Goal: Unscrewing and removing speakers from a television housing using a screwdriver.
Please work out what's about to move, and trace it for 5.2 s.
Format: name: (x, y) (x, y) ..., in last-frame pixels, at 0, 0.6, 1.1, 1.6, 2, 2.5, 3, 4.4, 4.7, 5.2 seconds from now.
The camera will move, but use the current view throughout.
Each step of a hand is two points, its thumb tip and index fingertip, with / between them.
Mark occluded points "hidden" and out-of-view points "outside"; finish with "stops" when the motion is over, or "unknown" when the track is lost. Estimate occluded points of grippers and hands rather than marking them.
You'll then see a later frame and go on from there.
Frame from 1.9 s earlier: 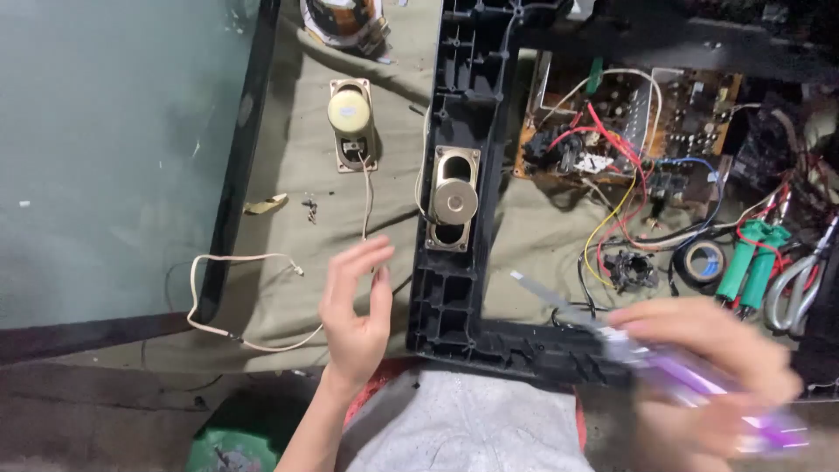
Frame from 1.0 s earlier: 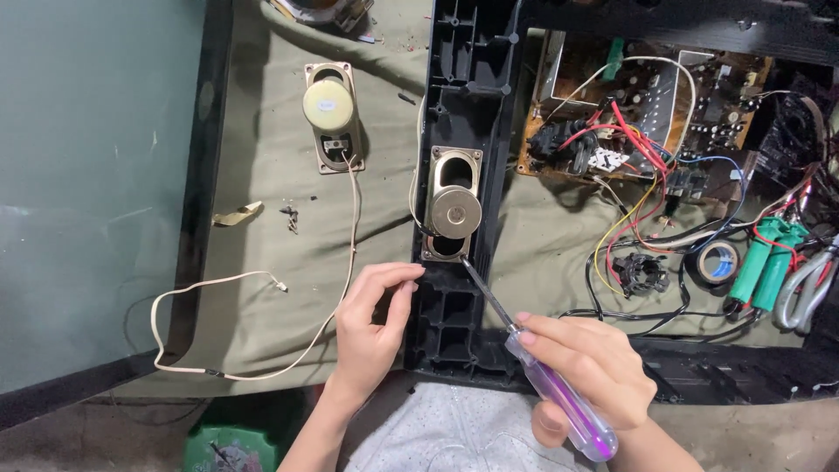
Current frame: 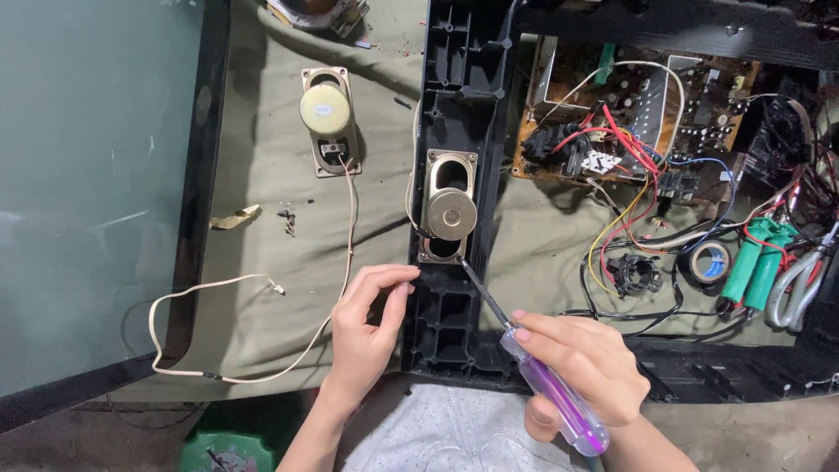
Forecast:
screwdriver with clear purple handle: (532, 367) (537, 320) (510, 262) (502, 286) (482, 285) (479, 283) (495, 289) (500, 285) (498, 282) (481, 318)
left hand: (402, 286)/(415, 277) (468, 292)/(491, 258) (430, 262)/(437, 280) (446, 269)/(432, 290) (452, 267)/(421, 296) (447, 265)/(420, 292) (464, 270)/(451, 309) (493, 281)/(493, 277) (475, 272)/(486, 278) (473, 276)/(459, 285)
right hand: (540, 406)/(522, 336) (478, 293)/(499, 296) (441, 244)/(514, 277) (453, 294)/(496, 290) (443, 301)/(484, 287) (446, 301)/(485, 283) (474, 302)/(482, 269) (516, 355)/(524, 264) (490, 352)/(547, 290) (522, 380)/(481, 363)

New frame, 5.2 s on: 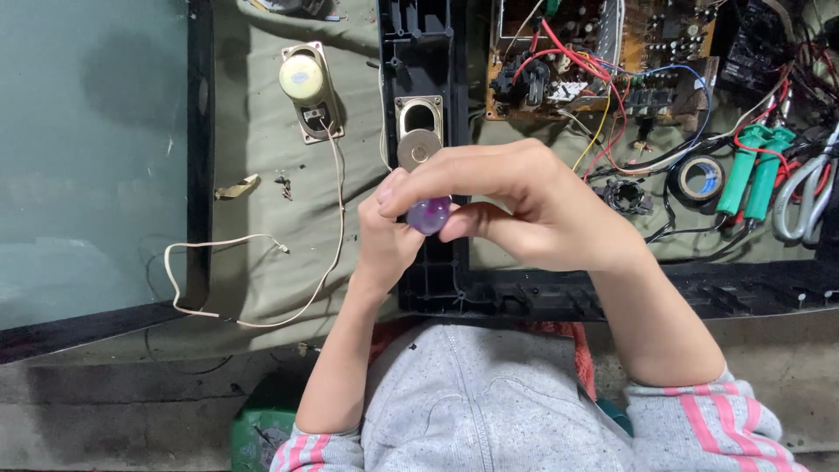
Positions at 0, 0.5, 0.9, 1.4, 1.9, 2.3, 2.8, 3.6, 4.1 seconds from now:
screwdriver with clear purple handle: (429, 212) (426, 199) (438, 191) (429, 188) (436, 183) (445, 185) (440, 183) (426, 197) (473, 197)
left hand: (438, 197)/(425, 206) (440, 202)/(448, 192) (450, 205)/(433, 202) (431, 205)/(450, 199) (439, 199)/(447, 191) (444, 198)/(458, 191) (437, 191)/(451, 189) (423, 208)/(424, 217) (445, 200)/(454, 195)
right hand: (434, 224)/(393, 210) (420, 213)/(390, 166) (402, 219)/(412, 148) (399, 264)/(394, 145) (439, 200)/(417, 153) (427, 214)/(437, 132) (458, 202)/(450, 126) (460, 199)/(443, 153) (450, 208)/(445, 139)

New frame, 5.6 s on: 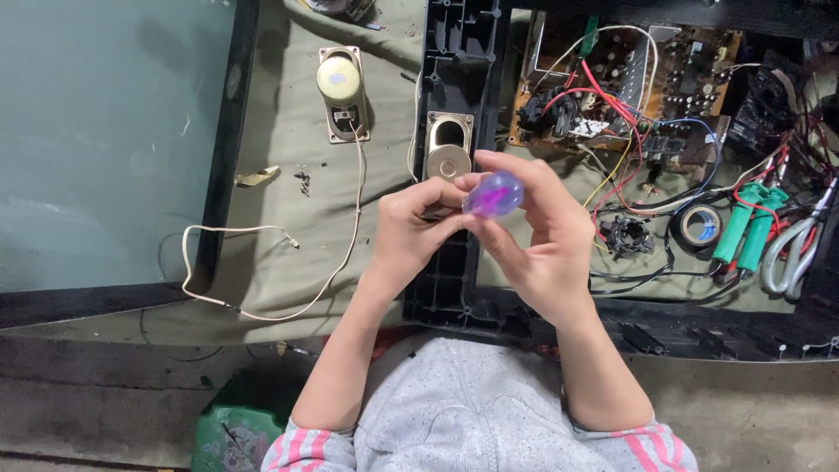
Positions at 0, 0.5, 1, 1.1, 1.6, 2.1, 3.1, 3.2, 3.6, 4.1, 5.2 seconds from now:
screwdriver with clear purple handle: (490, 198) (515, 202) (493, 196) (497, 195) (497, 200) (509, 196) (489, 203) (502, 206) (499, 200) (501, 206) (512, 232)
left hand: (481, 220)/(467, 209) (482, 213)/(466, 213) (481, 215)/(462, 205) (482, 217)/(473, 198) (481, 219)/(467, 207) (473, 210)/(478, 189) (448, 215)/(472, 207) (474, 213)/(466, 208) (458, 212)/(470, 213) (476, 212)/(468, 209) (469, 218)/(492, 186)

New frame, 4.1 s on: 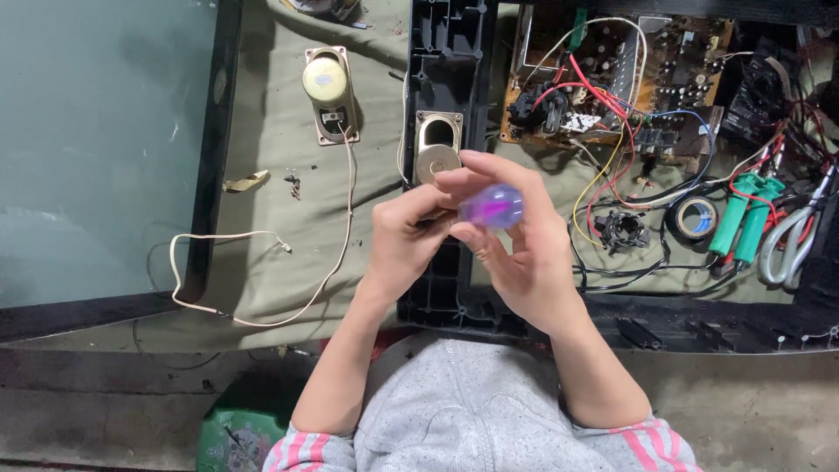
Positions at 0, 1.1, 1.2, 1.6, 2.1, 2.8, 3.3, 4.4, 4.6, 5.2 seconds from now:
screwdriver with clear purple handle: (489, 207) (500, 234) (496, 235) (483, 202) (508, 204) (529, 215) (539, 195) (468, 221) (468, 221) (462, 222)
small dark screw: hidden hidden hidden hidden (446, 212) (422, 216) (316, 191) hidden hidden hidden
left hand: (466, 213)/(458, 211) (459, 219)/(480, 187) (461, 224)/(466, 218) (452, 213)/(446, 194) (446, 222)/(442, 202) (428, 211)/(422, 209) (315, 184)/(314, 187) (374, 205)/(378, 197) (375, 204)/(380, 198) (398, 218)/(409, 203)
right hand: (456, 228)/(470, 161) (454, 232)/(474, 160) (448, 236)/(474, 158) (470, 211)/(464, 173) (502, 216)/(497, 167) (509, 232)/(529, 181) (529, 211)/(559, 163) (441, 235)/(464, 197) (442, 236)/(464, 198) (447, 233)/(453, 197)

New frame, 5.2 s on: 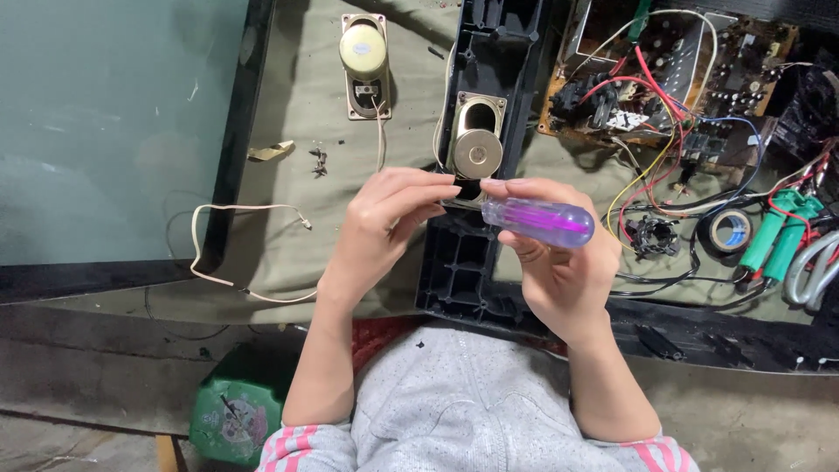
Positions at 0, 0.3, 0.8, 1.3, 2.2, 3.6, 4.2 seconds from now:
screwdriver with clear purple handle: (522, 216) (520, 216) (504, 200) (488, 199) (474, 201) (488, 193) (505, 191)
left hand: (440, 205)/(455, 190) (448, 203)/(467, 194) (454, 199)/(462, 196) (469, 213)/(466, 197) (469, 209)/(451, 214) (477, 207)/(470, 201) (459, 204)/(469, 205)
right hand: (504, 227)/(515, 188) (514, 217)/(501, 181) (502, 214)/(500, 179) (490, 236)/(497, 157) (479, 244)/(487, 176) (495, 258)/(510, 174) (541, 220)/(546, 164)

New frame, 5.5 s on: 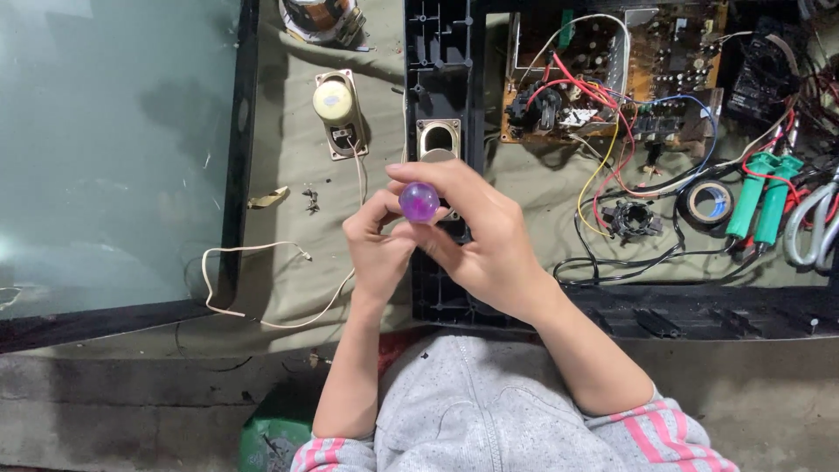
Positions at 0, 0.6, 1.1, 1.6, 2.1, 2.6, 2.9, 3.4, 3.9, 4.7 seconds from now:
screwdriver with clear purple handle: (419, 202) (410, 211) (433, 197) (427, 201) (439, 198) (442, 197) (440, 193) (456, 201) (427, 203) (450, 194)
left hand: (442, 215)/(416, 219) (431, 220)/(426, 207) (425, 212)/(424, 205) (428, 213)/(427, 207) (420, 213)/(426, 204) (431, 212)/(424, 212) (432, 206)/(422, 204) (427, 204)/(424, 204) (428, 215)/(415, 208) (430, 208)/(419, 204)
right hand: (403, 226)/(399, 174) (399, 233)/(388, 177) (405, 222)/(403, 160) (414, 229)/(408, 159) (408, 218)/(406, 166) (409, 216)/(410, 162) (408, 212)/(407, 172) (412, 211)/(408, 171) (405, 217)/(400, 198) (412, 209)/(409, 176)

